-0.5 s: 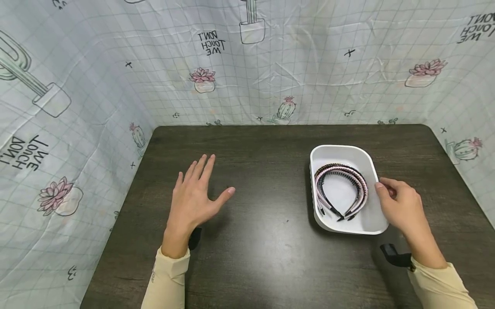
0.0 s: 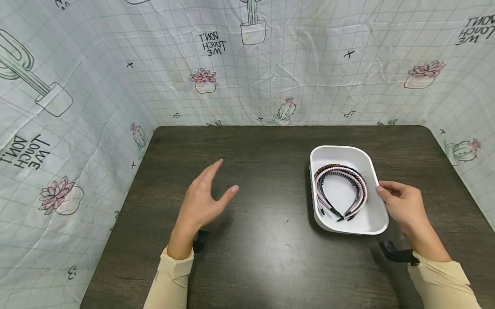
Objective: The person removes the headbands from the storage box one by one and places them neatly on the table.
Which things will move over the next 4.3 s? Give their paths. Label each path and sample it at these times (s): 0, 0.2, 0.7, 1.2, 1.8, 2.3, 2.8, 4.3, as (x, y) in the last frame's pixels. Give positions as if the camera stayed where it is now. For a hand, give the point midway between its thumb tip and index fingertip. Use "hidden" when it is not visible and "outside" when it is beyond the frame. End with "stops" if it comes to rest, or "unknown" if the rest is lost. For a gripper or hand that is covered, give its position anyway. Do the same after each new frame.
white plastic storage box: (348, 191) (347, 190) (338, 191) (325, 192) (316, 193) (306, 197) (302, 199) (299, 201)
pink headband with black tips: (341, 191) (340, 190) (332, 191) (319, 193) (311, 195) (301, 198) (295, 200) (295, 202)
black wavy headband: (343, 188) (341, 188) (334, 188) (321, 191) (312, 193) (303, 195) (298, 197) (297, 201)
left hand: (239, 173) (246, 175) (258, 182) (266, 183) (276, 182) (283, 181) (293, 181) (308, 178)
right hand: (384, 185) (379, 186) (370, 189) (357, 190) (349, 191) (340, 194) (336, 195) (334, 196)

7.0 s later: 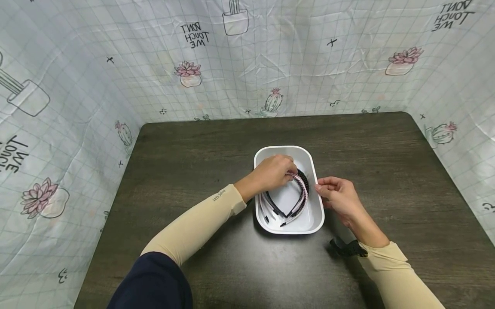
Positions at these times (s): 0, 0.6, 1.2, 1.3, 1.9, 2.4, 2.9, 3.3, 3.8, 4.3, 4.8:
pink headband with black tips: (283, 195) (283, 196) (283, 197) (283, 197) (283, 195) (282, 190) (280, 186) (272, 181) (260, 175) (249, 171) (238, 169)
left hand: (301, 178) (300, 177) (303, 179) (303, 178) (301, 175) (299, 169) (296, 163) (289, 159) (277, 154) (265, 150) (253, 147)

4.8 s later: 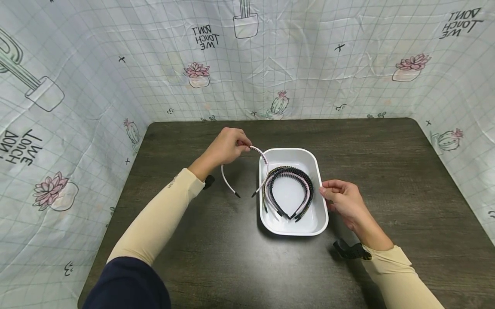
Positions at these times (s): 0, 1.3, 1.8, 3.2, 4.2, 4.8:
left hand: (259, 148) (249, 149) (250, 151) (254, 154) stops

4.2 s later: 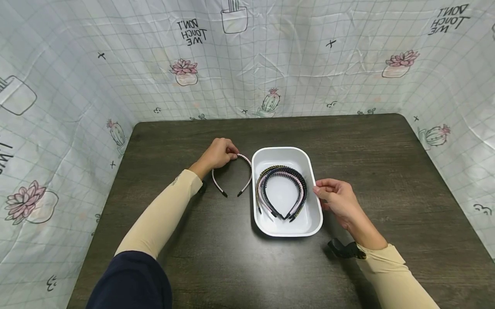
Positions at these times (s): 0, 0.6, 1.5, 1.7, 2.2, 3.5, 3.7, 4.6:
left hand: (247, 154) (247, 156) (246, 155) (248, 154) (253, 151) (273, 151) (276, 151) (292, 159)

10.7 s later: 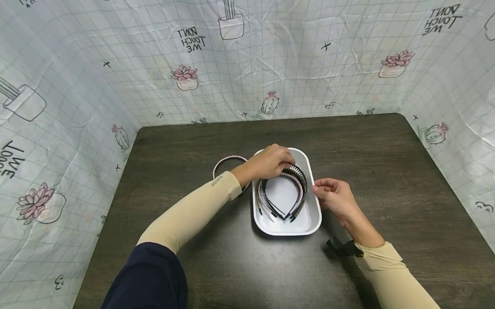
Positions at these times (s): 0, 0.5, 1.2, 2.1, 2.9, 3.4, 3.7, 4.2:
black wavy headband: (283, 188) (282, 185) (277, 182) (265, 175) (253, 172) (246, 171) (241, 171) (233, 171)
left hand: (301, 164) (299, 161) (293, 158) (280, 152) (268, 149) (261, 148) (256, 148) (247, 148)

